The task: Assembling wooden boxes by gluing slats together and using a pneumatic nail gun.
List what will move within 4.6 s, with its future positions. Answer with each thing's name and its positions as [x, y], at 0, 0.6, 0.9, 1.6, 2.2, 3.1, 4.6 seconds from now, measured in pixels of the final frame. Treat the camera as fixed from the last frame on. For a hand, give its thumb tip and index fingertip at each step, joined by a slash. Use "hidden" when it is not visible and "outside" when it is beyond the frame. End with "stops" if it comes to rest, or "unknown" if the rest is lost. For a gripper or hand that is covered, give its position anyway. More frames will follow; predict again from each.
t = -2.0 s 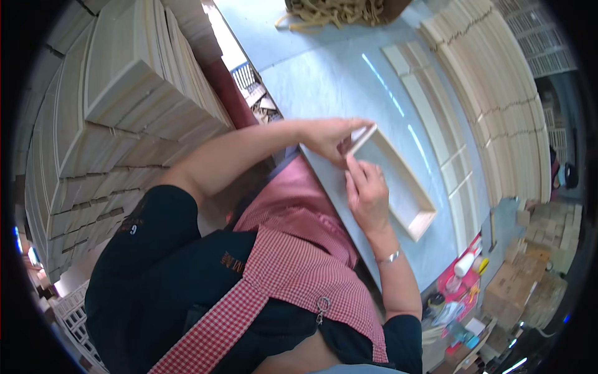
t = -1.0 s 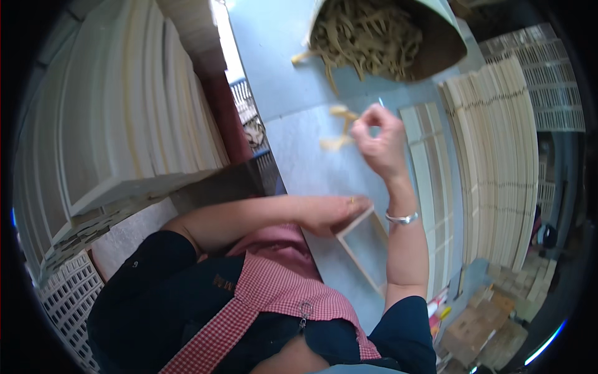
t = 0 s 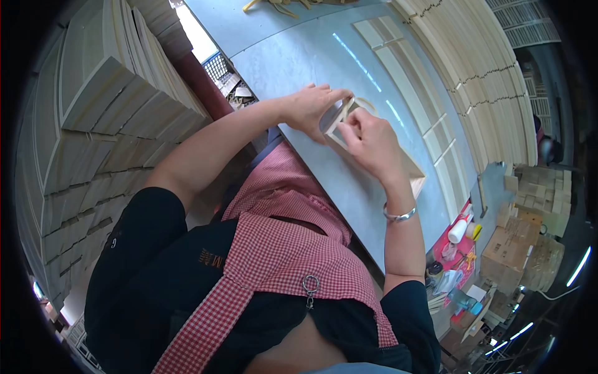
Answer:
tan rubber band: [360, 105] [384, 175] [356, 168] [359, 170] [355, 169] stops
white glue bottle with red nozzle: [459, 230] [459, 230] [459, 230] [459, 230] [459, 230] [466, 229] [388, 147]
left hand: [319, 134]/[348, 95] [314, 135]/[342, 93] [315, 136]/[342, 95] [325, 119]/[328, 109] [313, 112]/[321, 106] [329, 145]/[344, 142] [339, 201]/[351, 189]
right hand: [346, 128]/[351, 130] [410, 219]/[419, 206] [410, 199]/[420, 180] [404, 202]/[410, 185] [400, 198]/[417, 183] [462, 229]/[462, 237] [379, 153]/[407, 143]

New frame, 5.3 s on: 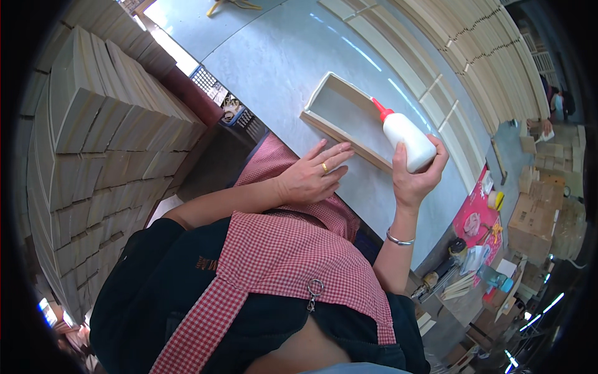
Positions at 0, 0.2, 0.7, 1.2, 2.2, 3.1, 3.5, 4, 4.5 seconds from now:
white glue bottle with red nozzle: [407, 139] [424, 159] [446, 190] [436, 216] [368, 171] [428, 230] [472, 224] [477, 206] [477, 207]
right hand: [400, 145]/[428, 136] [415, 163]/[441, 157] [437, 190]/[462, 192] [429, 220]/[451, 219] [359, 179]/[390, 165] [423, 232]/[444, 234] [468, 226]/[471, 236] [477, 212]/[478, 217] [377, 302]/[366, 317]

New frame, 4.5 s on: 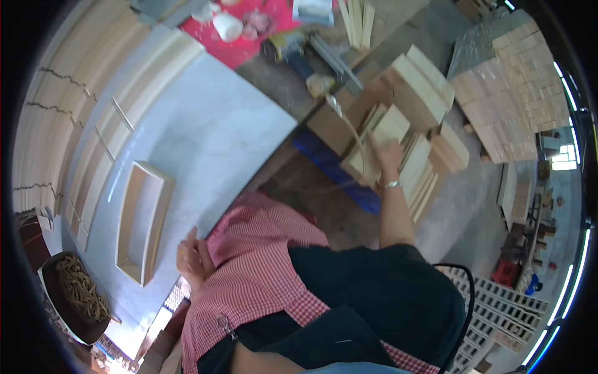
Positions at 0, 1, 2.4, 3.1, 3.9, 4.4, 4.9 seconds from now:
rectangular wooden box frame: [144, 222] [144, 222] [153, 233] [155, 236] [158, 229] [150, 227] [147, 227]
thin rectangular wooden panel: [383, 138] [170, 231] [138, 228] [139, 227] [143, 220] [138, 217] [140, 224]
left hand: [198, 242]/[193, 228] [135, 276]/[134, 256] [149, 275]/[145, 273] [151, 277]/[147, 276] [152, 283]/[148, 283] [151, 255]/[138, 256] [173, 199]/[153, 200]
right hand: [371, 135]/[392, 146] [215, 232]/[165, 216] [162, 186]/[124, 188] [155, 188]/[127, 184] [182, 167]/[180, 166] [160, 162]/[156, 157] [151, 165]/[150, 161]

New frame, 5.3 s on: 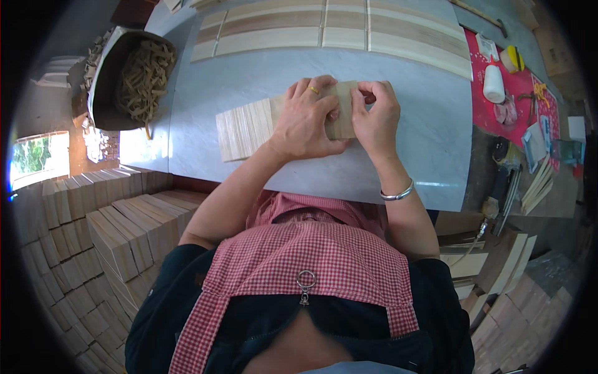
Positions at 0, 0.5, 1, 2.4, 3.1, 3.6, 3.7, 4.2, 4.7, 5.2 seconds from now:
rectangular wooden box frame: [290, 131] [289, 134] [294, 131] [296, 135] [294, 131] [294, 131] [288, 132] [294, 136] [307, 131] [298, 134]
thin rectangular wooden panel: [286, 120] [284, 123] [287, 118] [288, 122] [285, 123] [284, 123] [279, 124] [277, 127] [287, 123] [276, 128]
yellow pneumatic nail gun: [501, 168] [502, 160] [510, 161] [408, 123] [394, 82] [396, 75] [396, 76] [411, 141] [382, 147] [387, 152]
left hand: [341, 137]/[326, 121] [345, 130]/[332, 112] [356, 123]/[341, 100] [357, 124]/[348, 99] [357, 131]/[349, 102] [359, 134]/[351, 101] [352, 139]/[342, 100] [266, 143]/[264, 119] [285, 139]/[280, 116] [282, 144]/[273, 122]
right hand: [354, 96]/[359, 90] [496, 170]/[509, 167] [499, 169]/[506, 170] [405, 142]/[418, 143] [398, 99]/[415, 103] [401, 96]/[418, 101] [404, 97]/[420, 101] [413, 157]/[429, 156] [383, 165]/[400, 162] [383, 168]/[403, 162]

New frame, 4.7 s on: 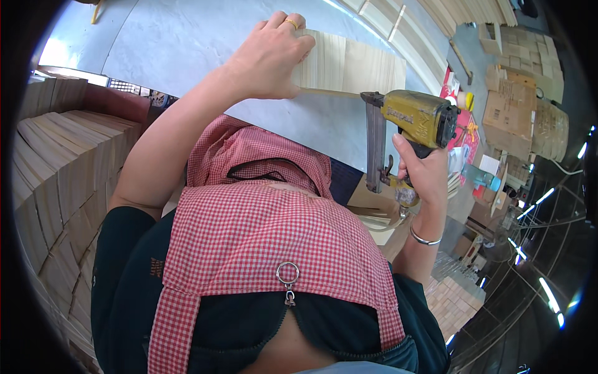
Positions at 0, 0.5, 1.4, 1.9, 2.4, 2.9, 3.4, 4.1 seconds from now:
rectangular wooden box frame: [338, 79] [335, 78] [327, 63] [290, 55] [290, 55] [290, 55] [290, 55] [318, 70]
thin rectangular wooden panel: [338, 64] [333, 62] [316, 54] [269, 37] [269, 37] [269, 37] [269, 37] [321, 58]
yellow pneumatic nail gun: [411, 125] [417, 130] [349, 114] [344, 77] [343, 66] [355, 31] [356, 30] [416, 64]
left hand: [287, 73]/[299, 49] [281, 77]/[292, 51] [281, 83]/[292, 48] [251, 75]/[252, 28] [237, 71]/[231, 25] [240, 75]/[234, 35] [237, 76]/[231, 39] [332, 89]/[341, 60]
right hand: [396, 137]/[402, 139] [399, 139]/[407, 140] [339, 139]/[353, 130] [344, 108]/[362, 104] [342, 98]/[362, 88] [358, 62]/[374, 58] [357, 61]/[372, 60] [408, 87]/[415, 92]

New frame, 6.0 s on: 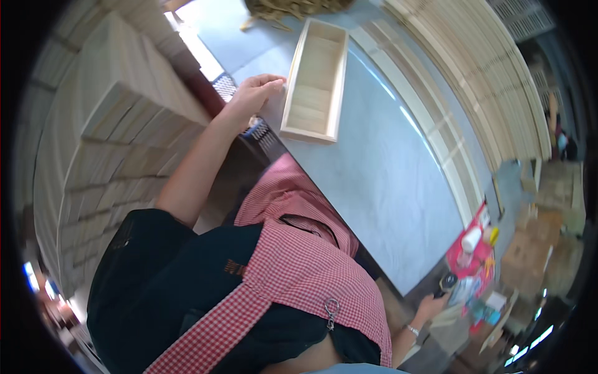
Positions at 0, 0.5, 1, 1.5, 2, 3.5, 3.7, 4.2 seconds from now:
rectangular wooden box frame: [315, 81] [283, 82] hidden hidden [70, 72] hidden hidden hidden
thin rectangular wooden panel: [316, 86] [278, 88] hidden hidden [72, 68] hidden hidden hidden
long grooved wooden slat: [428, 126] [428, 126] [428, 126] [428, 126] [428, 126] [462, 183] [474, 206] [471, 247]
left hand: [281, 84]/[284, 83] [265, 114]/[265, 91] unknown
right hand: [435, 294]/[449, 292] [451, 220]/[460, 215] [405, 147]/[406, 142] [376, 158]/[380, 146] [391, 181]/[397, 172] [458, 231]/[460, 232] [461, 242]/[463, 244] [450, 276]/[450, 276]

